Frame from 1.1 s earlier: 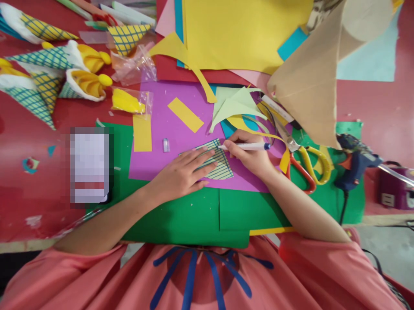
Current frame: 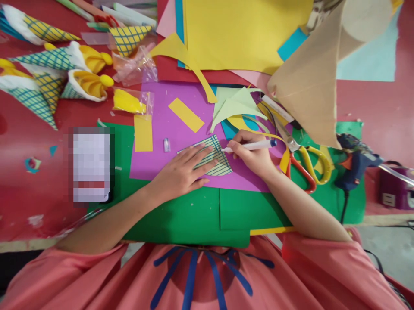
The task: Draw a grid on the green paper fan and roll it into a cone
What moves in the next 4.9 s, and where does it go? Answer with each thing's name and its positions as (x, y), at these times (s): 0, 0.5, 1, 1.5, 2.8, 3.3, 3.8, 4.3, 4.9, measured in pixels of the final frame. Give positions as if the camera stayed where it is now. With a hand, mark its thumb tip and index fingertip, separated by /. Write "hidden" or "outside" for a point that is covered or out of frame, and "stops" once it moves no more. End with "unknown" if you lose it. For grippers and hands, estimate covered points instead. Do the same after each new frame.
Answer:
right hand: (227, 142)/(234, 152) (225, 145)/(233, 155) (227, 142)/(233, 152) (227, 146)/(236, 156) (226, 145)/(237, 155) (227, 146)/(238, 156) (226, 150)/(239, 160) (227, 151)/(239, 160) (226, 156)/(237, 164)

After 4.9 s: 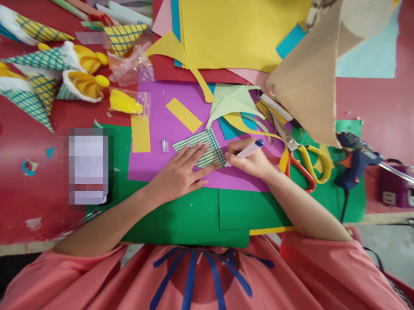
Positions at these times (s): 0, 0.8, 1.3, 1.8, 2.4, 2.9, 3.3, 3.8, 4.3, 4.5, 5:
light green paper fan with grid lines: (205, 152) (214, 166) (214, 166) (214, 166) (213, 159) (213, 159) (213, 159) (213, 159) (213, 159) (213, 158) (209, 154)
white marker with blue end: (245, 153) (247, 145) (244, 146) (245, 146) (244, 145) (246, 145) (243, 146) (245, 146) (248, 146) (248, 146) (243, 147)
left hand: (203, 180)/(219, 166) (206, 190)/(219, 174) (206, 190)/(219, 175) (206, 189)/(219, 174) (206, 184)/(218, 167) (205, 184)/(218, 167) (205, 184)/(217, 168) (205, 183)/(217, 168) (204, 180)/(218, 165) (204, 177)/(215, 159) (204, 178)/(214, 160)
right hand: (225, 156)/(235, 164) (225, 141)/(230, 148) (222, 142)/(228, 150) (223, 142)/(231, 152) (222, 142)/(227, 149) (223, 142)/(230, 151) (221, 144)/(227, 149) (222, 143)/(230, 151) (226, 141)/(232, 152) (225, 141)/(231, 152) (220, 145)/(227, 152)

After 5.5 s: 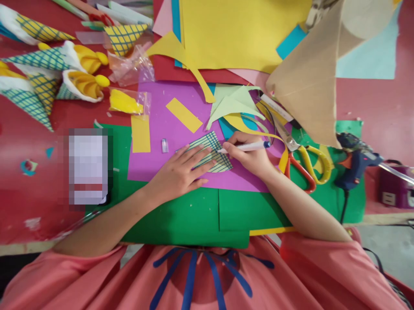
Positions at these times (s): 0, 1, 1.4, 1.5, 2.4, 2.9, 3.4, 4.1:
white marker with blue end: (245, 147) (247, 149) (247, 148) (246, 148) (248, 148) (247, 149) (246, 151) (256, 144)
left hand: (205, 178)/(214, 163) (205, 179)/(218, 164) (204, 179)/(217, 162) (204, 180)/(218, 164) (204, 180)/(219, 165) (203, 181)/(219, 166) (203, 180)/(220, 165) (205, 185)/(221, 170)
right hand: (222, 144)/(230, 153) (226, 145)/(234, 155) (224, 144)/(234, 155) (222, 145)/(233, 154) (226, 146)/(236, 156) (226, 148)/(238, 158) (225, 152)/(238, 162) (235, 135)/(234, 149)

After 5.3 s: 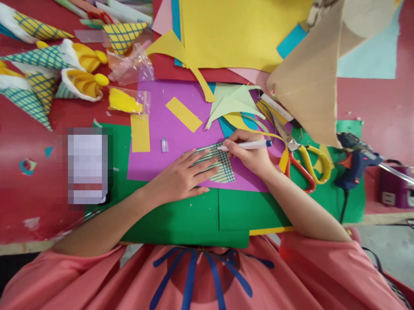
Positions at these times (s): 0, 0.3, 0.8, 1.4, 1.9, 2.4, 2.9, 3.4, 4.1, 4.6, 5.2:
light green paper fan with grid lines: (214, 164) (214, 164) (215, 161) (215, 161) (215, 159) (215, 159) (214, 155) (214, 155) (213, 153) stops
left hand: (206, 187)/(220, 170) (205, 187)/(219, 170) (204, 182)/(217, 166) (204, 182)/(218, 166) (204, 182)/(219, 163) (204, 182)/(219, 165) (204, 180)/(217, 161) stops

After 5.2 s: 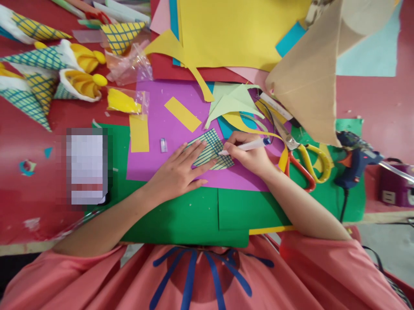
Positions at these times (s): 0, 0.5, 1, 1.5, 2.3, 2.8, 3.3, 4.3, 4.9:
light green paper fan with grid lines: (211, 152) (210, 151) (210, 151) (210, 152) (217, 164) (217, 166) (217, 166) (217, 160) (217, 160)
white marker with blue end: (246, 147) (246, 148) (246, 149) (245, 151) (256, 142) (242, 147) (243, 147) (242, 146) (245, 144)
left hand: (203, 179)/(217, 161) (203, 183)/(219, 166) (203, 182)/(219, 165) (204, 182)/(219, 165) (205, 191)/(221, 173) (205, 189)/(218, 171) (205, 189)/(219, 171) (204, 185)/(219, 167) (204, 181)/(218, 164)
right hand: (223, 144)/(229, 153) (225, 145)/(231, 155) (226, 148)/(237, 158) (226, 153)/(240, 161) (238, 133)/(232, 149) (221, 143)/(221, 148) (220, 144)/(221, 150) (220, 144)/(221, 148) (224, 140)/(225, 148)

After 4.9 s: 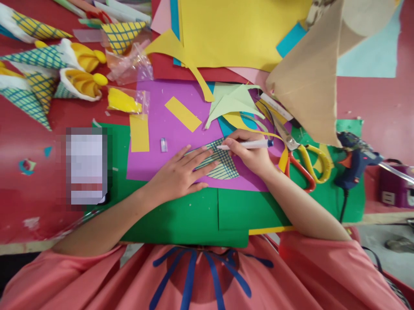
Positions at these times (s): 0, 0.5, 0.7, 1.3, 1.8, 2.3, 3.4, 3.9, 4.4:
light green paper fan with grid lines: (217, 160) (218, 160) (218, 160) (217, 154) (216, 154) (216, 153) (213, 147) stops
right hand: (224, 140)/(225, 148) (222, 144)/(224, 152) (224, 144)/(227, 154) (227, 138)/(227, 148) (227, 143)/(229, 153) (228, 138)/(230, 149) (224, 141)/(227, 151) (226, 143)/(231, 154) (228, 146)/(233, 157)

